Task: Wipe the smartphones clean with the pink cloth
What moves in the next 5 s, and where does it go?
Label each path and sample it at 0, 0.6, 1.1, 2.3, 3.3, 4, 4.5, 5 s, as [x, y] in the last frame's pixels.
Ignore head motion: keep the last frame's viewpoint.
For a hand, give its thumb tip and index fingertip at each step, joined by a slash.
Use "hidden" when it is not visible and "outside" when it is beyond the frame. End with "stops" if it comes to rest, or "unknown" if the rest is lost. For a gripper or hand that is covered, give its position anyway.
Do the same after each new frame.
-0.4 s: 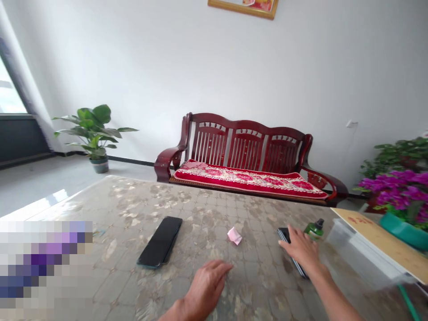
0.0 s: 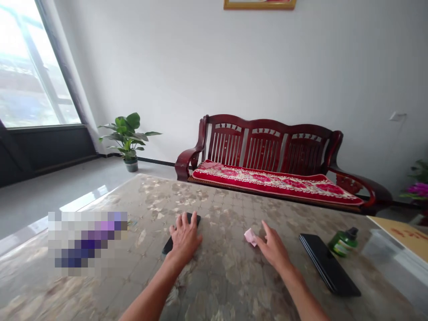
black smartphone with teal edge: [181, 235] [173, 233] [168, 233] [231, 235] [242, 242] stops
left hand: [197, 236]/[196, 214] [179, 239]/[180, 214] [171, 238]/[173, 213] [236, 242]/[234, 228] [234, 267]/[246, 253] [238, 268]/[247, 255] stops
right hand: [257, 236]/[261, 222] [251, 238]/[249, 230] [253, 238]/[249, 235] [260, 229]/[255, 227] [256, 232]/[252, 228] [253, 232]/[246, 232] [257, 238]/[248, 229] [255, 232]/[247, 228]

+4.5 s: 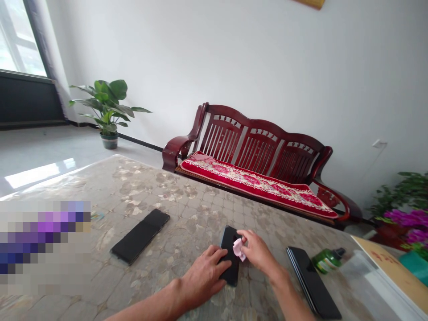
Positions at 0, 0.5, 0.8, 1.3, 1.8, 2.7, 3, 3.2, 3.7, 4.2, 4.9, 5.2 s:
small pink cloth: [239, 249] [238, 243] [236, 248] [235, 246] [232, 244] [226, 231] [225, 234] [225, 232] [226, 231] [230, 229] [233, 244] [234, 235]
left hand: [223, 283]/[234, 268] [224, 283]/[233, 268] [224, 283]/[232, 270] [225, 283]/[231, 270] [226, 283]/[231, 271] [226, 283]/[232, 272] [227, 282]/[230, 275] [226, 283]/[228, 277] [227, 280]/[228, 275] stops
right hand: [246, 249]/[237, 237] [246, 242]/[237, 237] [241, 253]/[233, 247] [239, 251]/[230, 244] [238, 248]/[229, 243] [230, 234]/[223, 234] [230, 237]/[223, 238] [230, 235]/[222, 238] [230, 235]/[221, 237] [236, 233]/[227, 233] [239, 247]/[229, 244] [239, 239]/[230, 238]

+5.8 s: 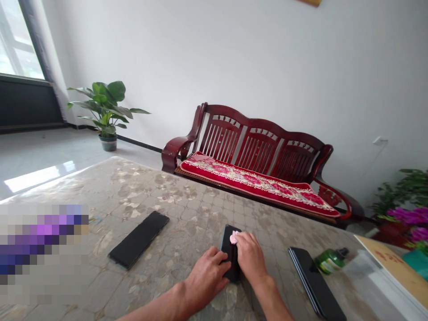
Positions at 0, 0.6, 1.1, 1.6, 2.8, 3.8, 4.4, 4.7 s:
small pink cloth: [234, 237] [228, 238] [225, 236] [229, 228] [232, 246] [226, 240] [224, 249] [232, 238]
right hand: [240, 241]/[231, 241] [234, 241]/[227, 244] [230, 237]/[224, 242] [234, 230]/[228, 233] [239, 248]/[231, 250] [232, 240]/[226, 246] [231, 247]/[225, 254] [237, 239]/[231, 243]

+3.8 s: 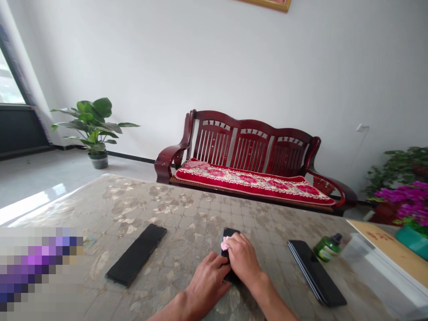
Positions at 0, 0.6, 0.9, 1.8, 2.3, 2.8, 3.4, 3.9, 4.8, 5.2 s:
black smartphone with teal edge: [231, 255] [231, 255] [231, 255] [231, 254] [229, 255] [225, 246] [237, 268] [236, 265] [232, 256] [232, 255]
small pink cloth: [225, 243] [224, 252] [232, 240] [235, 255] [235, 258] [243, 247] [247, 244] [241, 241] [232, 234] [233, 244]
left hand: [228, 285]/[230, 278] [228, 284]/[227, 280] [226, 282]/[228, 278] [219, 259]/[230, 254] [225, 251]/[243, 245] [212, 254]/[220, 234] [227, 307]/[232, 267] [226, 296]/[233, 268] [226, 284]/[231, 260] [226, 285]/[233, 262]
right hand: [232, 243]/[226, 249] [231, 249]/[225, 257] [236, 241]/[231, 246] [239, 257]/[232, 258] [239, 258]/[233, 260] [247, 250]/[242, 248] [250, 245]/[245, 243] [243, 241]/[239, 240] [238, 238]/[229, 236] [239, 246]/[229, 243]

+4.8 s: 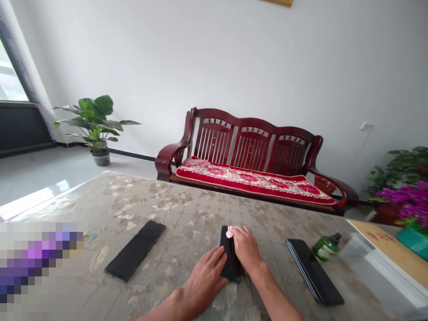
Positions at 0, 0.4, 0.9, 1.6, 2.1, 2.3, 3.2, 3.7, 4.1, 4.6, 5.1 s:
small pink cloth: [230, 232] [230, 241] [226, 244] [224, 231] [223, 230] [222, 236] [227, 230] [229, 232] [231, 233] [232, 236] [232, 238]
left hand: [223, 281]/[229, 257] [223, 281]/[231, 260] [226, 282]/[230, 266] stops
right hand: [236, 235]/[227, 233] [237, 243]/[227, 240] [232, 245]/[224, 246] [229, 234]/[221, 234] [229, 231]/[222, 232] [228, 236]/[221, 238] [233, 232]/[225, 232] [235, 234]/[227, 232] [237, 235]/[229, 233] [239, 238]/[230, 238] [238, 240]/[230, 238]

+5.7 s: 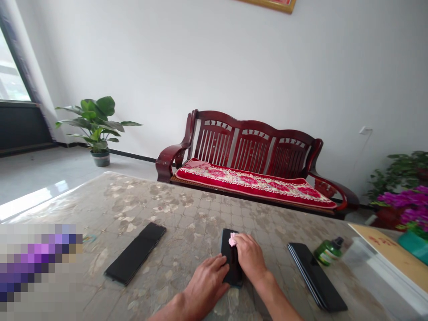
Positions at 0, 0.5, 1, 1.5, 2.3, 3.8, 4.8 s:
small pink cloth: [232, 239] [231, 244] [229, 243] [228, 244] [227, 240] [224, 248] [225, 247]
right hand: [239, 242]/[231, 241] [237, 245]/[229, 246] [235, 243]/[228, 244] [236, 244]/[227, 245] [233, 241]/[224, 243] [231, 247]/[223, 251] [232, 247]/[224, 250]

